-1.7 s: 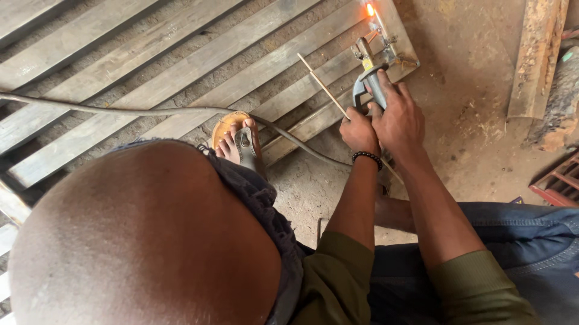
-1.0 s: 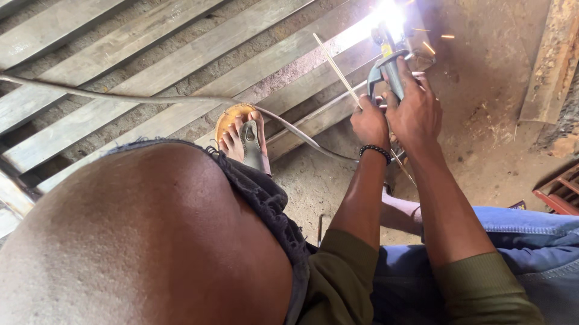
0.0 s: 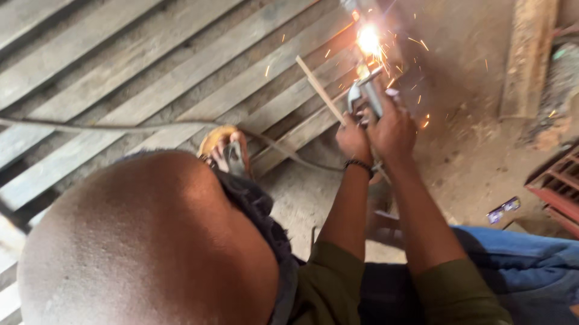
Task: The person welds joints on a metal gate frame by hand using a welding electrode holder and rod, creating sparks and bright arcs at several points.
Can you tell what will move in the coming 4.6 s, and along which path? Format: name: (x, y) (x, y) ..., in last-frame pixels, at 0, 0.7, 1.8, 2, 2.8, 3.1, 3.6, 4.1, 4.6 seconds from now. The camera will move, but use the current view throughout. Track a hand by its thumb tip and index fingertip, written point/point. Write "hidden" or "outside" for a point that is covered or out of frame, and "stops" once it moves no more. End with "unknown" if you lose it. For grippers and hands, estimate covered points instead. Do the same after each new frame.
thin welding rods: (342, 119) (342, 125) (350, 124) (352, 127) (350, 126) stops
left hand: (347, 112)/(359, 117) (347, 115)/(357, 119) (352, 116)/(371, 118) (353, 114)/(370, 120) (349, 110)/(361, 118) (349, 109)/(361, 114) (352, 108)/(363, 118) (352, 109)/(359, 117) (351, 106)/(359, 116)
right hand: (366, 111)/(380, 78) (371, 119)/(391, 89) (378, 114)/(393, 83) (380, 115)/(393, 82) (379, 115)/(391, 81) (378, 114)/(391, 82) (374, 114)/(389, 80) (369, 113)/(387, 80) (370, 111)/(389, 83)

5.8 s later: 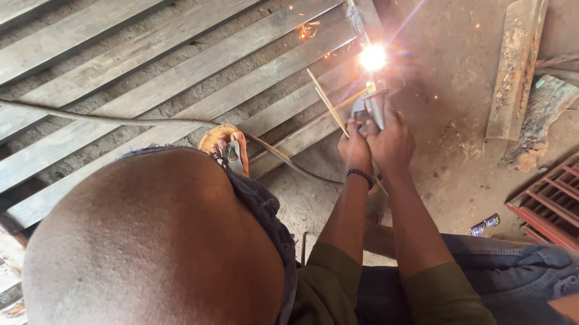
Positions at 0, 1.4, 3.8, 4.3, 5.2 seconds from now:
black welding electrode holder: (375, 106) (379, 105) (435, 146) (416, 139) (408, 135)
thin welding rods: (346, 134) (348, 135) (400, 150) (346, 121) (364, 131)
left hand: (352, 119)/(361, 125) (354, 119)/(362, 126) (335, 102)/(349, 114) (358, 114)/(370, 123) (378, 120)/(383, 134)
right hand: (369, 125)/(389, 97) (370, 123)/(392, 100) (409, 149)/(424, 143) (395, 144)/(421, 132) (393, 136)/(410, 128)

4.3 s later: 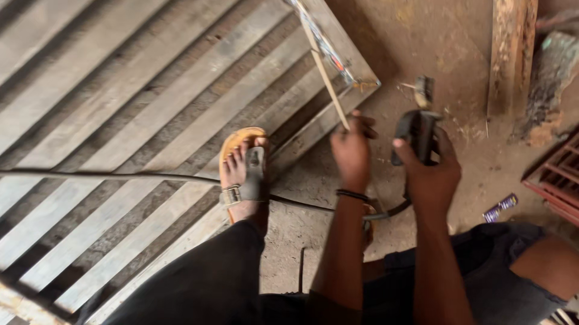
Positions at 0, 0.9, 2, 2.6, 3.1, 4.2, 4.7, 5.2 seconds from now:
black welding electrode holder: (420, 134) (412, 128) (401, 126) stops
thin welding rods: (344, 122) (365, 129) (361, 129) (362, 129) (367, 128) (368, 129) stops
left hand: (355, 114)/(370, 121) (378, 116)/(387, 129) (373, 116)/(381, 131) (373, 117)/(382, 130) (379, 114)/(386, 125) (380, 118)/(389, 127) (387, 114)/(391, 124) (386, 115)/(391, 135)
right hand: (396, 142)/(425, 125) (395, 132)/(414, 120) (391, 131)/(407, 117) (392, 133)/(407, 120) (399, 128)/(407, 121) (400, 126)/(402, 120) (409, 126)/(412, 121) (405, 126)/(404, 122)

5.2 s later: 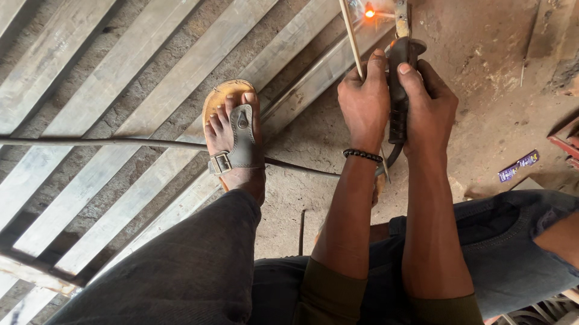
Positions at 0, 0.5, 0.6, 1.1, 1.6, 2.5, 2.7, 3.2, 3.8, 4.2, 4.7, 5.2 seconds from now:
black welding electrode holder: (401, 63) (399, 63) (399, 64) (401, 63) (399, 64) (419, 59) (406, 63) (401, 62) (400, 61) (400, 59) (402, 64) (400, 64)
left hand: (378, 51)/(386, 80) (376, 54)/(384, 70) (375, 55)/(386, 74) (380, 51)/(385, 74) (378, 53)/(384, 81) (378, 52)/(389, 63) (386, 50)/(386, 74) (381, 50)/(381, 84) (377, 54)/(384, 76) (377, 55)/(378, 71) stops
right hand: (405, 66)/(404, 60) (403, 68)/(398, 63) (403, 68)/(400, 60) (405, 68)/(411, 57) (403, 69)/(401, 61) (419, 70)/(423, 54) (408, 66)/(417, 53) (402, 68)/(406, 55) (402, 66)/(401, 56) (402, 64)/(400, 56) (404, 72)/(404, 67) (403, 70)/(404, 61)

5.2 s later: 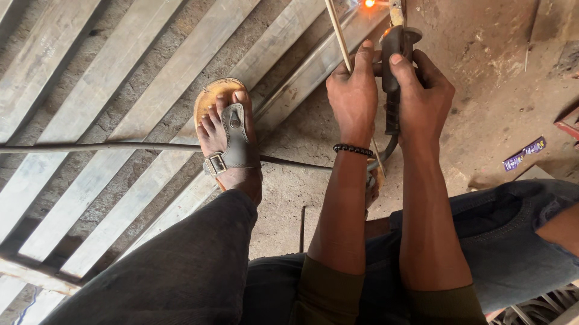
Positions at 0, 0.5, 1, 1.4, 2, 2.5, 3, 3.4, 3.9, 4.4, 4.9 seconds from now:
black welding electrode holder: (395, 52) (394, 50) (401, 47) (397, 49) (395, 50) (402, 42) (395, 49) stops
left hand: (367, 43)/(374, 59) (366, 47)/(367, 51) (377, 41)/(383, 70) (375, 42)/(376, 69) (369, 46)/(375, 63) (373, 41)/(373, 70) (374, 44)/(369, 63) (372, 44)/(370, 65) (367, 49)/(363, 64) (371, 45)/(377, 68) (368, 48)/(375, 63)
right hand: (398, 58)/(399, 49) (397, 56)/(394, 52) (397, 54)/(409, 41) (396, 56)/(398, 48) (393, 55)/(391, 55) (397, 53)/(408, 45) (392, 55)/(398, 46) (391, 55)/(394, 46) (387, 58)/(395, 50) (389, 57)/(399, 52) (386, 58)/(392, 50)

